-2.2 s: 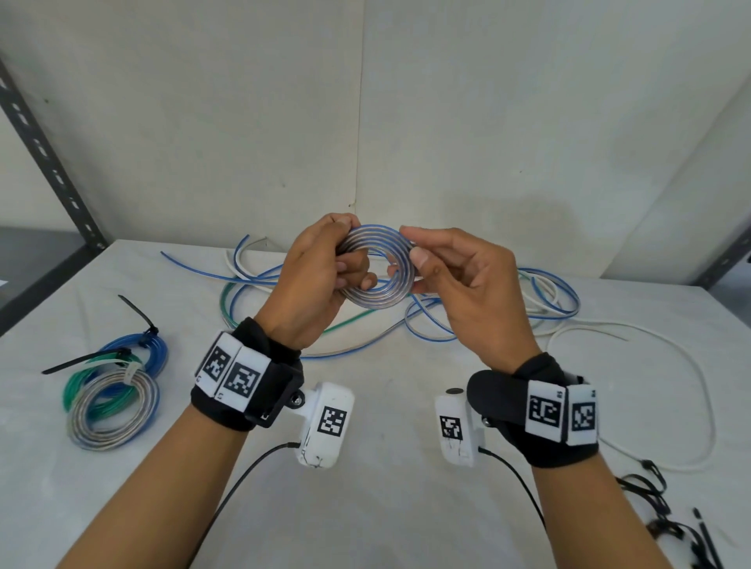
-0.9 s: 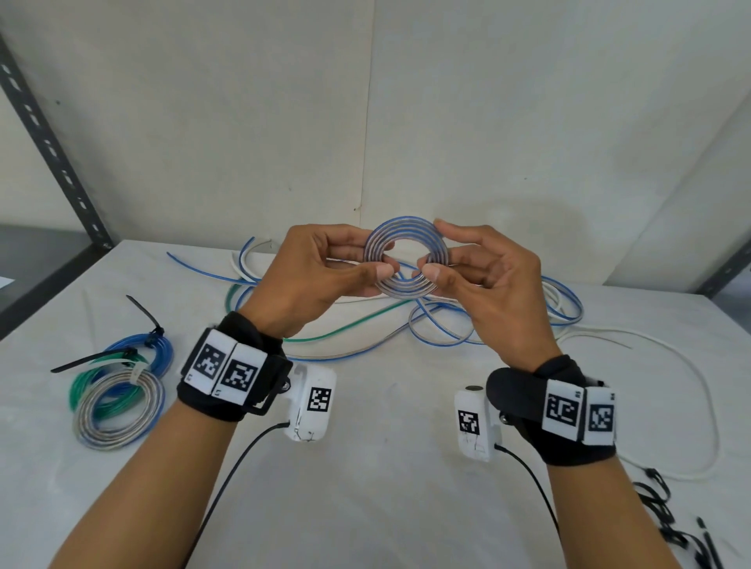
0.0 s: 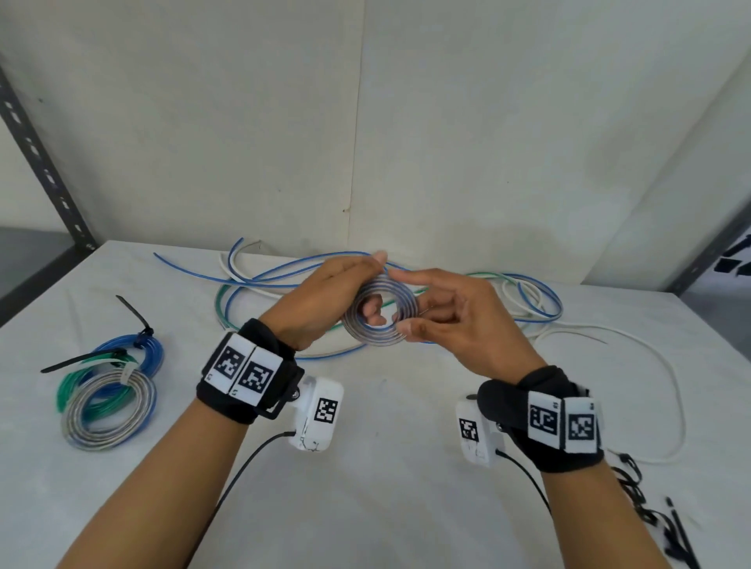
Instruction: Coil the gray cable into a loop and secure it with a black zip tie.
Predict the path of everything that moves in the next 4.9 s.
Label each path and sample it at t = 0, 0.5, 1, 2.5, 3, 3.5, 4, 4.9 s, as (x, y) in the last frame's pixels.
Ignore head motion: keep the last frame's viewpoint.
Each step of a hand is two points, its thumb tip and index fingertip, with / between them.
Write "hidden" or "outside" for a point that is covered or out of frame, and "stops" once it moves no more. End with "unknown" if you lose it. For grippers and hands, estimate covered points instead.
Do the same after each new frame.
gray and blue coiled cable: (381, 311) (441, 363) (503, 409) (374, 303) (373, 286) (380, 279) (378, 280) (384, 285)
black zip tie: hidden hidden (615, 469) (402, 271) (395, 267) (391, 279) (390, 281) (400, 282)
left hand: (383, 252)/(386, 296) (436, 322)/(447, 327) (501, 362)/(499, 378) (363, 261)/(366, 272) (370, 248)/(371, 266) (374, 249)/(372, 265) (376, 251)/(372, 269) (392, 256)/(389, 271)
right hand: (400, 325)/(392, 272) (462, 384)/(452, 328) (589, 453)/(606, 446) (394, 278)/(402, 281) (392, 279)/(388, 286) (403, 277)/(401, 304) (401, 279)/(398, 306) (406, 270)/(405, 295)

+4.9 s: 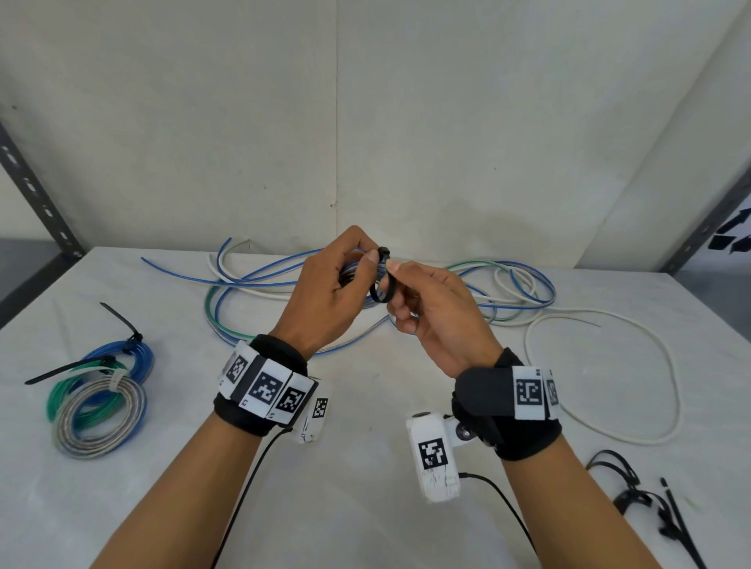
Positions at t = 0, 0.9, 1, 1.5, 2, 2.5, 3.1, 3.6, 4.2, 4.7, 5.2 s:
gray and blue coiled cable: (367, 279) (402, 325) (411, 337) (395, 321) (405, 320) (422, 329) (438, 341) (406, 342) (261, 352) (153, 383) (99, 438)
black zip tie: (383, 276) (417, 285) (418, 306) (396, 290) (413, 274) (430, 266) (440, 271) (403, 289) (289, 284) (211, 306) (184, 328)
left hand: (374, 249)/(372, 265) (401, 283)/(392, 303) (412, 291)/(404, 316) (392, 274)/(385, 294) (407, 276)/(402, 304) (423, 280)/(409, 312) (431, 288)/(422, 316) (399, 287)/(395, 316) (268, 331)/(272, 316) (188, 349)/(204, 339) (180, 369)/(187, 342)
right hand: (389, 263)/(387, 289) (431, 254)/(428, 261) (460, 252)/(459, 257) (415, 256)/(411, 271) (418, 258)/(416, 279) (432, 252)/(426, 281) (438, 258)/(430, 278) (416, 265)/(402, 288) (311, 316)/(309, 317) (239, 332)/(234, 336) (190, 400)/(175, 382)

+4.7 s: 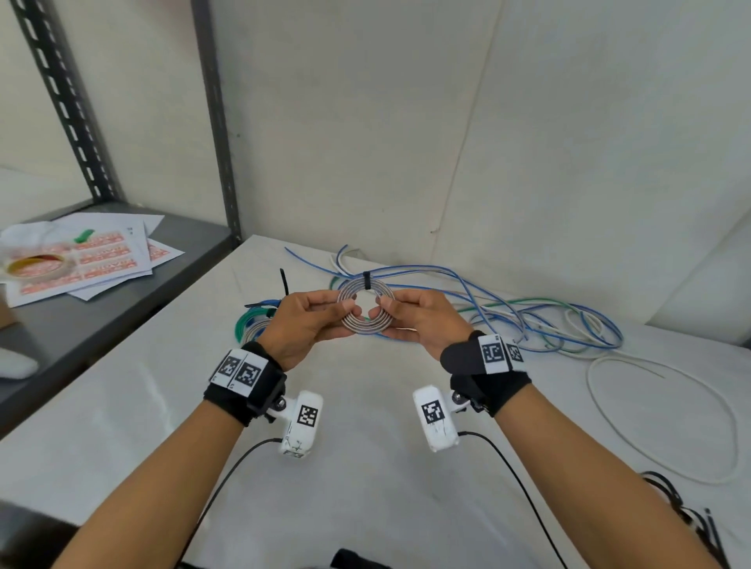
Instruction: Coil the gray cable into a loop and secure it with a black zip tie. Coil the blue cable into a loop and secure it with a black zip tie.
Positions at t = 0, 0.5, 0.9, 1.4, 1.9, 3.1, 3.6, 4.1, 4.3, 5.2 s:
gray and blue coiled cable: (366, 305) (347, 322) (289, 356) (280, 359) stops
black zip tie: (367, 280) (353, 289) (295, 320) (289, 324) stops
long blue cable: (469, 312) (469, 312) (469, 312) (469, 312) (465, 330) (525, 252) (486, 290) (429, 311) (428, 311) (466, 329)
left hand: (347, 305)/(354, 303) (347, 314)/(346, 301) (281, 350)/(284, 337) (286, 371)/(285, 380) (429, 338)/(424, 340) (457, 192)/(462, 193) (435, 256)/(440, 254) (354, 208)/(361, 213) (396, 197)/(410, 191) (444, 223)/(457, 229)
right hand: (383, 300)/(376, 304) (347, 337)/(339, 324) (309, 346)/(313, 342) (304, 359)/(312, 349) (471, 328)/(485, 314) (538, 323)/(535, 329) (577, 272)/(562, 285) (577, 313)/(564, 310) (534, 315)/(523, 312) (481, 325)/(477, 304)

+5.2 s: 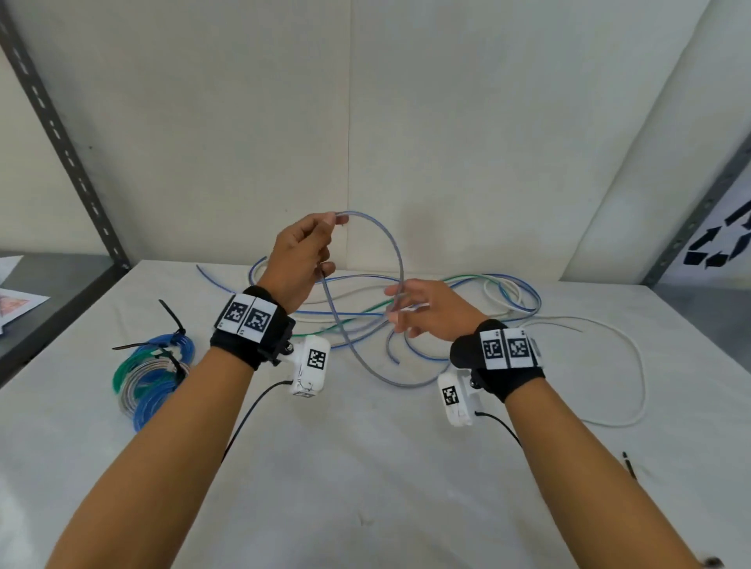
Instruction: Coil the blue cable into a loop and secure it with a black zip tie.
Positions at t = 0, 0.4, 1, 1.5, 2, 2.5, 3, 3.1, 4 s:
long blue cable: (350, 340) (369, 310) (377, 313) (374, 298) (392, 294) (387, 295) (377, 300) (374, 305) (377, 292)
left hand: (329, 218)/(346, 221) (321, 230)/(331, 226) (337, 228)/(353, 222) (379, 278)/(383, 268) (400, 309)/(398, 300) (404, 308)/(386, 327) (371, 265)/(363, 251) (362, 262)/(364, 264) (368, 285)/(367, 271)
right hand: (393, 319)/(387, 297) (380, 299)/(390, 293) (394, 291)/(395, 286) (431, 243)/(446, 246) (401, 262)/(398, 265) (388, 272)/(388, 269) (389, 300)/(392, 294) (389, 309)/(391, 303) (380, 281)/(381, 284)

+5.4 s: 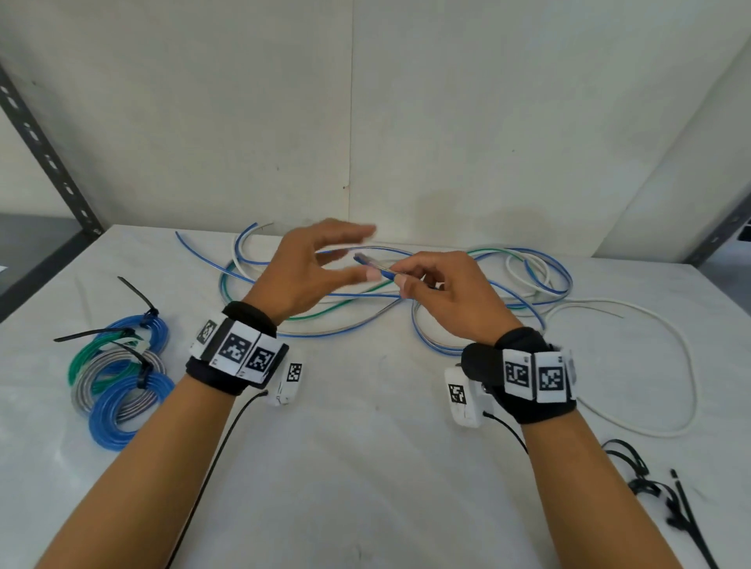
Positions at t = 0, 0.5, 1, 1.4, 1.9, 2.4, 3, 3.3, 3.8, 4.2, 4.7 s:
long blue cable: (387, 276) (384, 296) (377, 257) (384, 286) (382, 242) (393, 300) (380, 231) (385, 221) (391, 273) (388, 298) (373, 222)
left hand: (372, 264)/(369, 239) (376, 289)/(375, 281) (357, 242)/(358, 240) (375, 275)/(373, 269) (361, 234)/(366, 232) (385, 290)/(386, 280) (353, 225)/(358, 224) (360, 222)/(367, 221) (378, 260)/(377, 248) (381, 287)/(380, 281) (343, 214)/(348, 212)
right hand: (400, 276)/(390, 275) (406, 260)/(399, 267) (412, 237)/(426, 252) (441, 226)/(433, 231) (400, 249)/(406, 245) (397, 282)/(392, 276) (434, 233)/(432, 239) (407, 238)/(416, 234) (409, 255)/(410, 255) (391, 281)/(389, 280) (420, 241)/(420, 243)

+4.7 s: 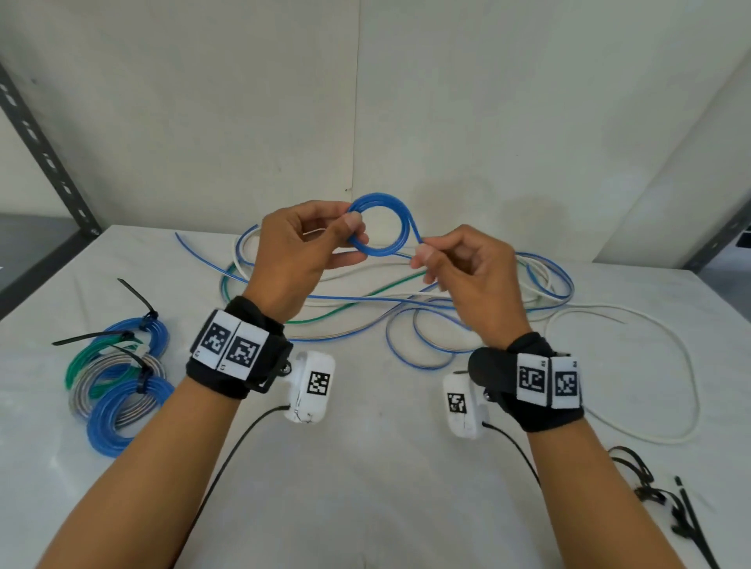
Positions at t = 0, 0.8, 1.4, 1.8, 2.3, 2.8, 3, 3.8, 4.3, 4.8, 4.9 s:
long blue cable: (380, 225) (389, 275) (378, 230) (390, 219) (392, 292) (381, 231) (380, 212) (398, 260) (397, 293) (378, 230) (384, 225)
left hand: (350, 217)/(354, 216) (384, 264)/(381, 247) (354, 223)/(358, 221) (367, 221)/(371, 215) (385, 280)/(383, 268) (352, 221)/(354, 224) (351, 210)/(358, 213) (385, 253)/(381, 238) (389, 292)/(384, 281) (356, 231)/(361, 231) (361, 230)/(367, 229)
right hand: (427, 245)/(427, 248) (410, 266)/(414, 259) (441, 235)/(444, 233) (413, 244)/(427, 239) (411, 272)/(408, 264) (463, 230)/(463, 229) (427, 241)/(429, 240) (425, 247)/(428, 243) (411, 272)/(410, 268) (436, 245)/(440, 243) (428, 247)/(433, 244)

